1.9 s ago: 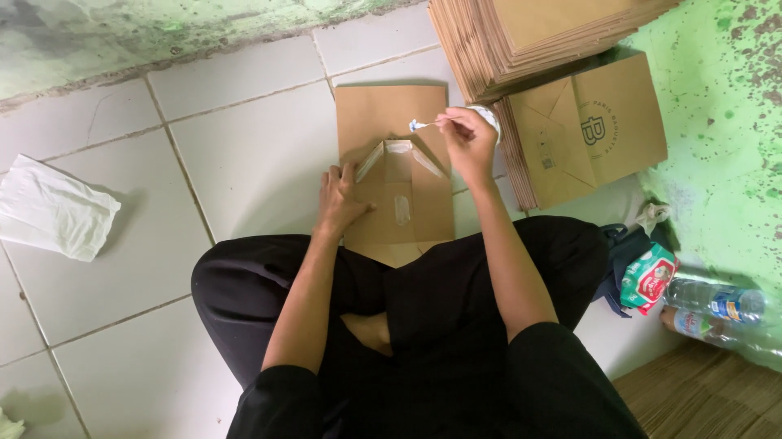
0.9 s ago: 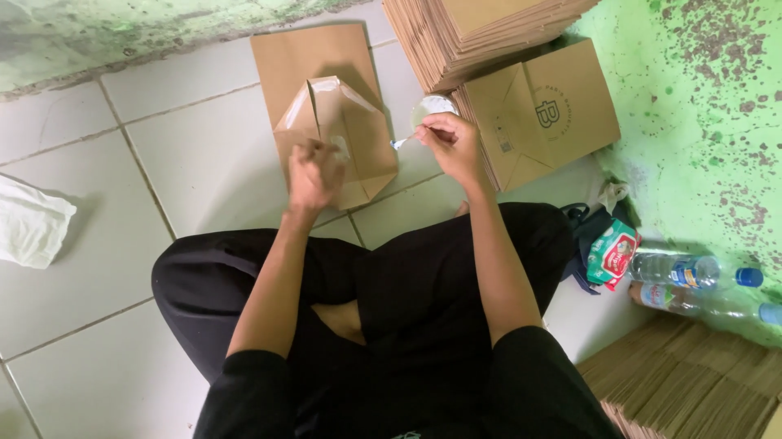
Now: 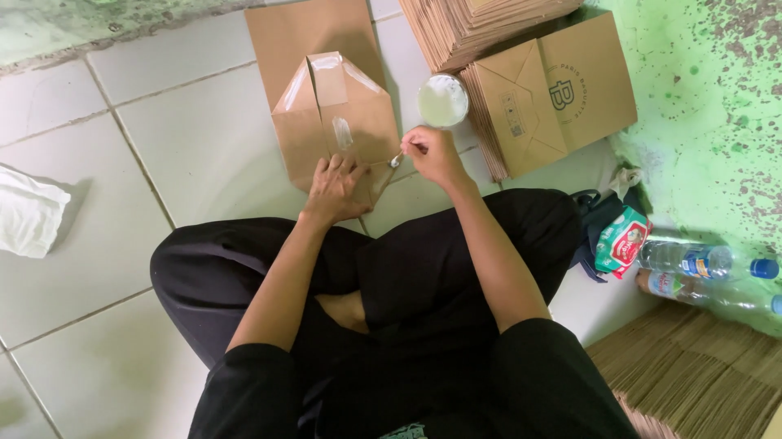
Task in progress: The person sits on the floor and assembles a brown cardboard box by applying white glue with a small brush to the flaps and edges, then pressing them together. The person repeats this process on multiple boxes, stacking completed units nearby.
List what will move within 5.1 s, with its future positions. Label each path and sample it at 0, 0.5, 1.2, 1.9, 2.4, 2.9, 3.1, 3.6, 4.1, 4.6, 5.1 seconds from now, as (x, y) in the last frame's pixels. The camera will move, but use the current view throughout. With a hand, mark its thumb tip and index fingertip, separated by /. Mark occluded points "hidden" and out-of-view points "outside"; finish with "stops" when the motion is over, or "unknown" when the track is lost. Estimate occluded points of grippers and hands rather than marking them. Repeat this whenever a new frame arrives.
brown paper bag with open glued flaps: (325, 101) (325, 101) (323, 99) (324, 99) (322, 99) (325, 85) (325, 85) (322, 89) (331, 83) stops
small glue brush: (401, 156) (401, 157) (393, 163) (399, 159) (410, 144) (455, 101) (452, 104) (462, 88) (444, 94) (344, 157) (337, 165)
left hand: (371, 211)/(366, 170) (369, 211)/(366, 170) (368, 210)/(366, 170) (367, 211)/(366, 170) (364, 210)/(366, 170) (371, 197)/(369, 160) (371, 185)/(368, 156) (319, 192)/(286, 155) (336, 183)/(318, 150) stops
right hand: (405, 146)/(400, 142) (406, 147)/(399, 145) (402, 155)/(398, 147) (411, 150)/(407, 142) (419, 135)/(418, 128) (466, 97)/(467, 94) (461, 99)/(462, 96) (476, 86)/(481, 81) (458, 90)/(462, 84) (350, 151)/(346, 148) (344, 158)/(340, 156)

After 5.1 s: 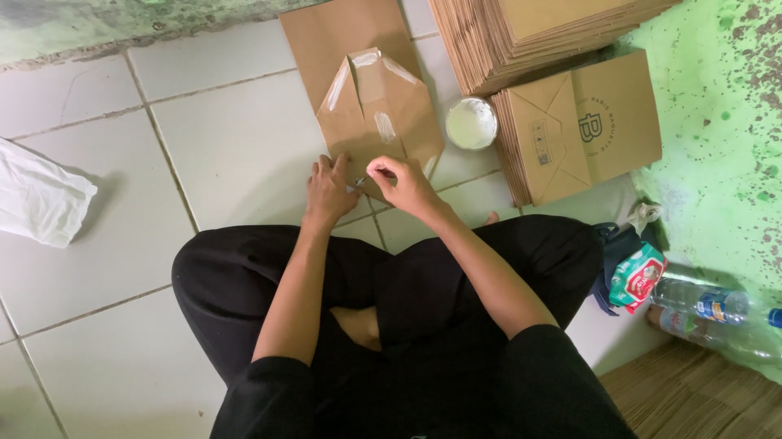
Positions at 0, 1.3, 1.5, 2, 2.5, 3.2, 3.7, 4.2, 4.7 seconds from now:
small glue brush: (364, 178) (357, 175) (368, 183) (412, 183) (409, 188) (426, 191) (415, 198) stops
left hand: (360, 194)/(348, 162) (356, 199)/(348, 162) (354, 199)/(347, 163) (368, 214)/(358, 169) (378, 213)/(371, 170) (373, 205)/(370, 167) stops
right hand: (371, 172)/(367, 169) (364, 168)/(359, 166) (374, 178)/(370, 176) (421, 171)/(419, 165) (418, 176)/(417, 172) (436, 186)/(442, 183) (427, 196)/(430, 207) stops

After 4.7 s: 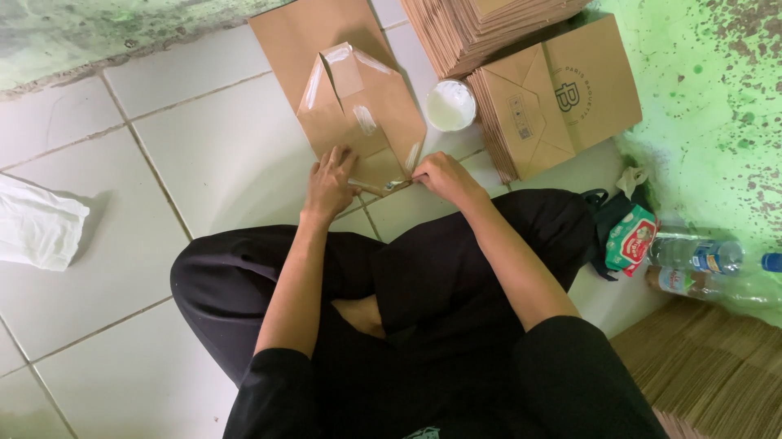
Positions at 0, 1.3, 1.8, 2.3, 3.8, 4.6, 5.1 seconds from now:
small glue brush: (403, 182) (421, 145) (391, 170) (396, 173) (406, 168) (415, 160) (416, 152)
right hand: (414, 175)/(420, 186) (425, 153)/(428, 137) (391, 167)/(388, 158) (394, 174)/(390, 167) (406, 162)/(403, 156) (418, 153)/(412, 147) (420, 146)/(415, 141)

